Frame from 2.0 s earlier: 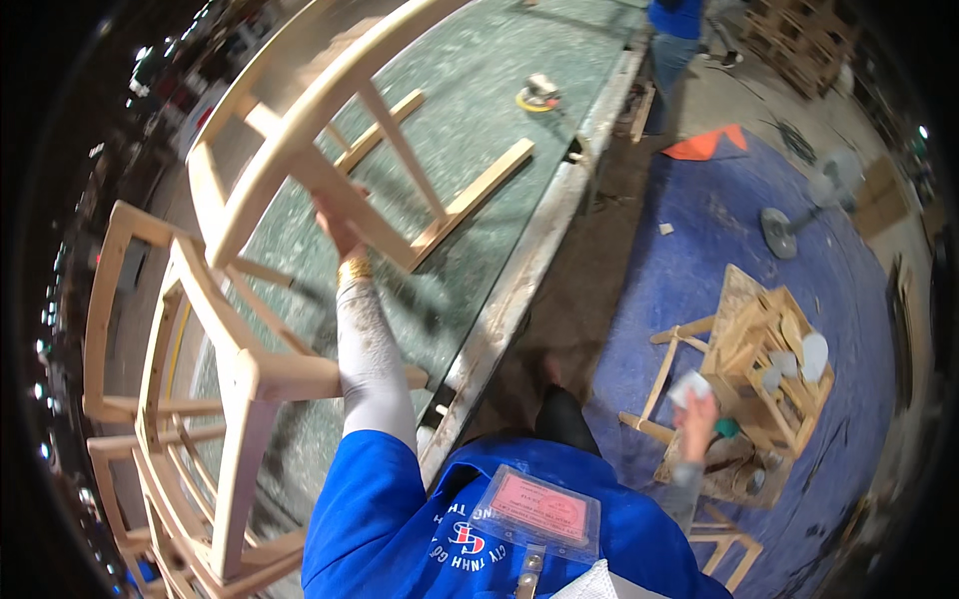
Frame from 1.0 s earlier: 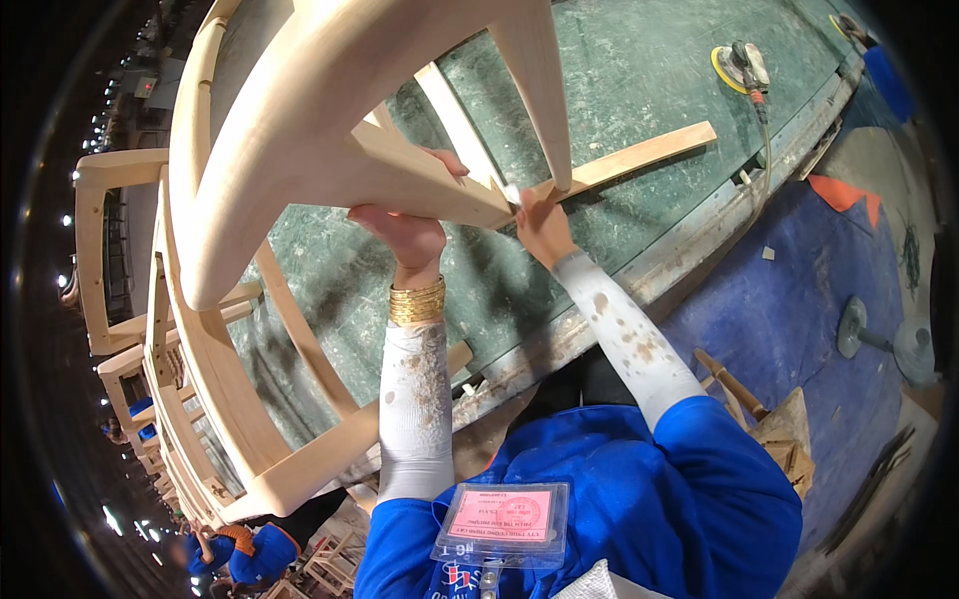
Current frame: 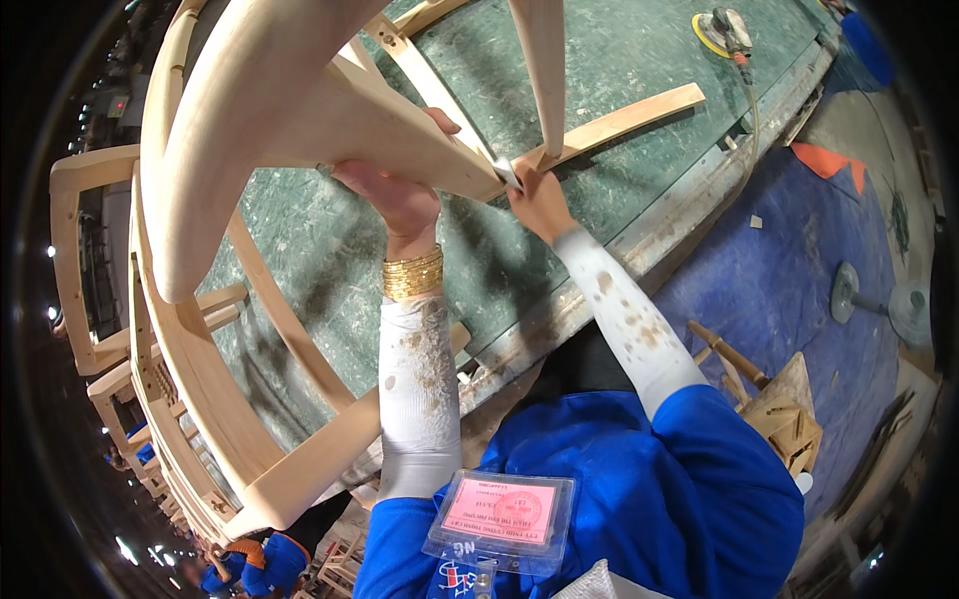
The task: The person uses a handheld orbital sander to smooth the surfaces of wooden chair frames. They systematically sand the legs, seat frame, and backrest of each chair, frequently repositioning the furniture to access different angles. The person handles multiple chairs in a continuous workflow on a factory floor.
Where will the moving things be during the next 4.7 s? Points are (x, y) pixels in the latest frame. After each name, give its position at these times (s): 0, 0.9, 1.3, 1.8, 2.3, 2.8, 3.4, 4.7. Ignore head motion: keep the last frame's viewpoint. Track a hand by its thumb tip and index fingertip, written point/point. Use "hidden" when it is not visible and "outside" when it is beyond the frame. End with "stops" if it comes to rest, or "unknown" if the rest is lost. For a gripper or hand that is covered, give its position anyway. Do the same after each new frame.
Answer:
light wooden chair frame: (367, 105) (367, 95) (391, 64) (443, 38) (392, 49) (391, 55) outside hidden
small white piece of sandpaper: (506, 174) (521, 150) (633, 331) (782, 508) hidden hidden hidden hidden
left hand: (313, 187)/(405, 104) (314, 161)/(385, 80) (329, 125)/(384, 66) (356, 112)/(364, 69) (344, 130)/(368, 69) (342, 132)/(359, 77) (206, 277)/(211, 190) unknown
right hand: (508, 182)/(515, 179) (519, 167)/(526, 164) (636, 342)/(642, 341) (770, 509)/(775, 504) (683, 511)/(686, 511) (772, 512)/(776, 510) unknown

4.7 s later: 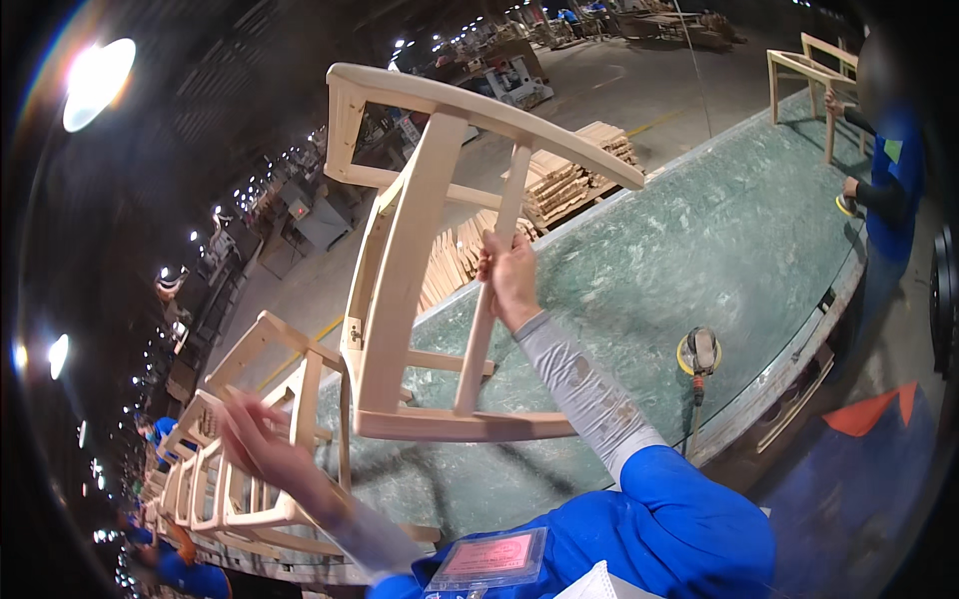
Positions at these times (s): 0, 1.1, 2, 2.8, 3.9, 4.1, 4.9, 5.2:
light wooden chair frame: (442, 255) (510, 209) (507, 223) (477, 246) (432, 288) (440, 300) (434, 294) (526, 258)
orbital sander with yellow pad: (698, 353) (697, 348) (655, 184) (703, 362) (390, 326) (541, 422) (591, 443) (591, 443)
left hand: (227, 339)/(219, 314) (375, 277)/(371, 281) (385, 303)/(377, 304) (379, 324)/(400, 314) (401, 374)/(433, 348) (397, 375)/(434, 347) (452, 358)/(436, 362) (497, 356)/(494, 354)
right hand: (483, 233)/(488, 240) (697, 338)/(714, 317) (664, 194)/(660, 139) (721, 366)/(717, 310) (430, 325)/(390, 279) (562, 426)/(552, 379) (494, 450)/(520, 426) (539, 473)/(564, 446)

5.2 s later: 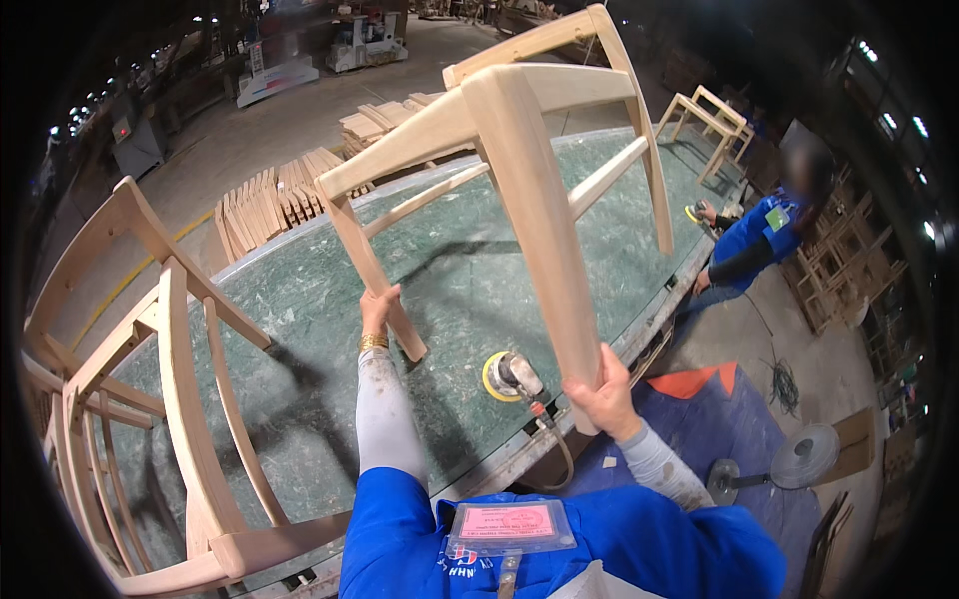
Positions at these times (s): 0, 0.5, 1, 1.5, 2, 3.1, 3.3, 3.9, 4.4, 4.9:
light wooden chair frame: (502, 172) (499, 118) (431, 132) (427, 132) (438, 140) (453, 135) (470, 132) (405, 181) (371, 182) (462, 180)
orbital sander with yellow pad: (511, 377) (511, 377) (507, 371) (683, 252) (668, 218) (677, 291) (650, 381) (511, 412) (424, 433) (424, 433)
left hand: (400, 282)/(390, 282) (284, 222)/(270, 222) (288, 182)/(270, 193) (284, 211)/(259, 218) (289, 243)/(268, 245) (303, 249)/(292, 244) (304, 290)/(318, 292) (324, 283)/(377, 244) (327, 306)/(365, 265) (523, 404)/(482, 372)
right hand: (566, 375)/(577, 347) (622, 224)/(589, 222) (486, 373)/(491, 345) (676, 263)/(694, 229) (657, 227)/(668, 189) (653, 319)/(670, 275) (642, 392)/(654, 346) (516, 408)/(509, 369) (557, 295)/(575, 265) (642, 266)/(649, 260)

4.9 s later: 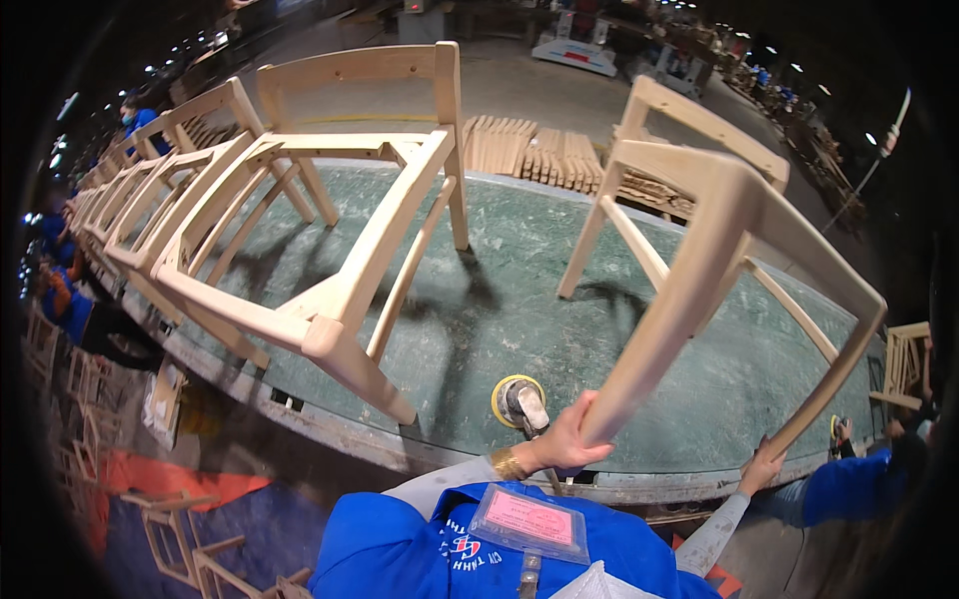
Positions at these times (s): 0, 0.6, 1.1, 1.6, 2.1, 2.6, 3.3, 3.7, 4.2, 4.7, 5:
light wooden chair frame: (719, 247) (775, 272) (871, 363) stops
light wooden chair frame: (322, 225) (322, 225) (322, 225) (312, 239) (349, 232) (381, 192) (389, 173) (392, 163) (352, 179) (354, 170) (362, 171)
orbital sander with yellow pad: (520, 403) (520, 403) (520, 403) (520, 403) (520, 403) (520, 403) (525, 404) (412, 299) (457, 101) (460, 75) (462, 79)
left hand: (615, 447)/(612, 399) (743, 402)/(731, 385) (492, 444)/(494, 442) (401, 402)/(365, 384) (380, 427)/(367, 416) (195, 277)/(216, 279) (207, 203)/(226, 217) (217, 214)/(226, 217) (207, 227)/(215, 233) stops
right hand: (772, 434)/(781, 435) (819, 415)/(818, 404) (824, 539)/(850, 438) (576, 117)/(566, 95) (506, 135)/(497, 131) (551, 163)/(543, 156) (515, 410)/(536, 373) (412, 332)/(427, 271) (426, 103)/(440, 51) (421, 72)/(438, 35) (422, 80)/(437, 40)

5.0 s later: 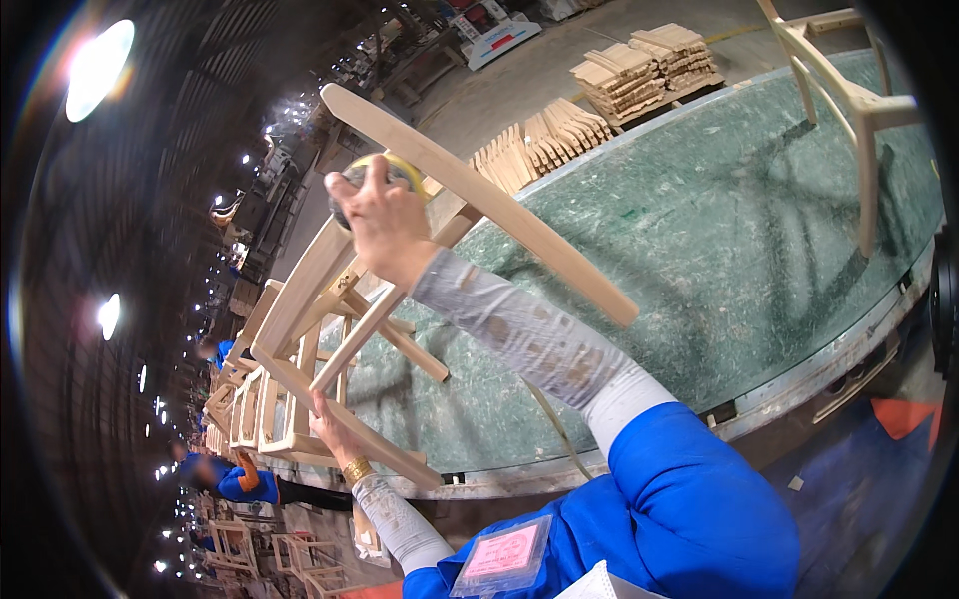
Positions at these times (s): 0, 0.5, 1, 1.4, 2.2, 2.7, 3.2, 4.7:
light wooden chair frame: (405, 277) (400, 279) (401, 272) (396, 286) (400, 273) (330, 328) (312, 357) (325, 350)
orbital sander with yellow pad: (376, 192) (381, 227) (614, 234) (369, 109) (492, 179) (548, 267) (295, 389) (297, 398)
left hand: (313, 393)/(326, 396) (310, 386)/(319, 385) (308, 376)/(320, 376) (325, 392)/(333, 393) (320, 383)/(329, 380) (340, 410)/(361, 393) (361, 408)/(372, 396) (360, 390)/(373, 382)
right hand: (358, 213)/(340, 182) (391, 234)/(373, 183) (623, 245)/(624, 178) (390, 111)/(362, 61) (521, 175)/(492, 123) (576, 273)/(552, 212) (333, 365)/(280, 361) (324, 374)/(282, 375)

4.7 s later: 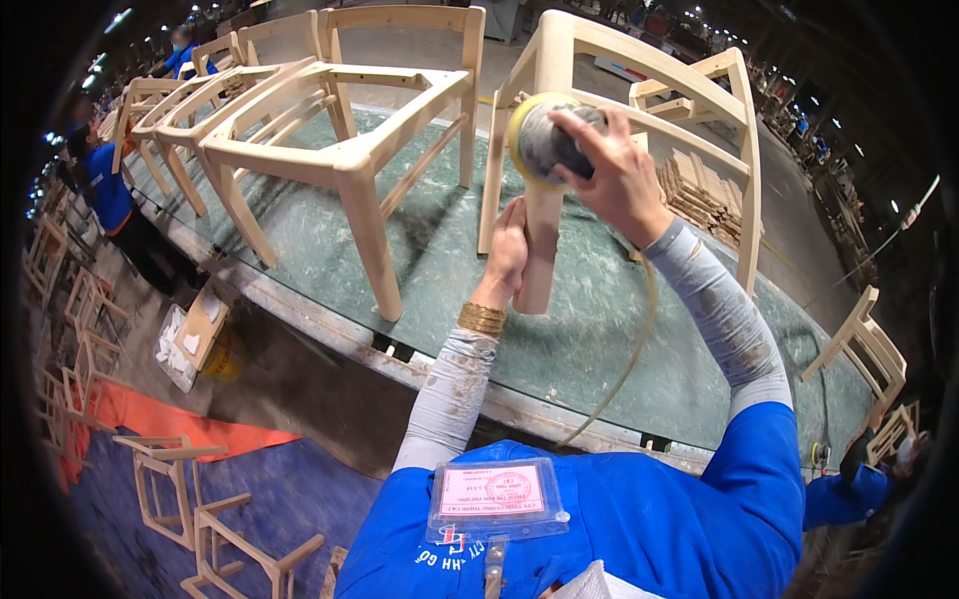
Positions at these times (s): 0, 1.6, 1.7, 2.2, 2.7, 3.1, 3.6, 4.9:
light wooden chair frame: (629, 150) (672, 233) (671, 221) (664, 230) (665, 184) (692, 193) (679, 157) (681, 148)
orbital sander with yellow pad: (556, 139) (593, 354) (593, 354) (593, 354) (593, 354) (593, 354) (604, 350) (799, 195)
left hand: (518, 199)/(542, 205) (490, 274)/(494, 259) (486, 211)/(474, 182) (521, 181)/(521, 173) (567, 211)/(539, 194) (604, 194)/(580, 175) (583, 97)/(567, 86) (596, 86)/(580, 81)
right hand: (572, 155)/(563, 101) (544, 371)/(557, 353) (543, 373)/(554, 361) (620, 414)/(604, 394) (774, 327)/(738, 315) (688, 320)/(716, 315) (571, 349)/(590, 328) (792, 195)/(814, 172)

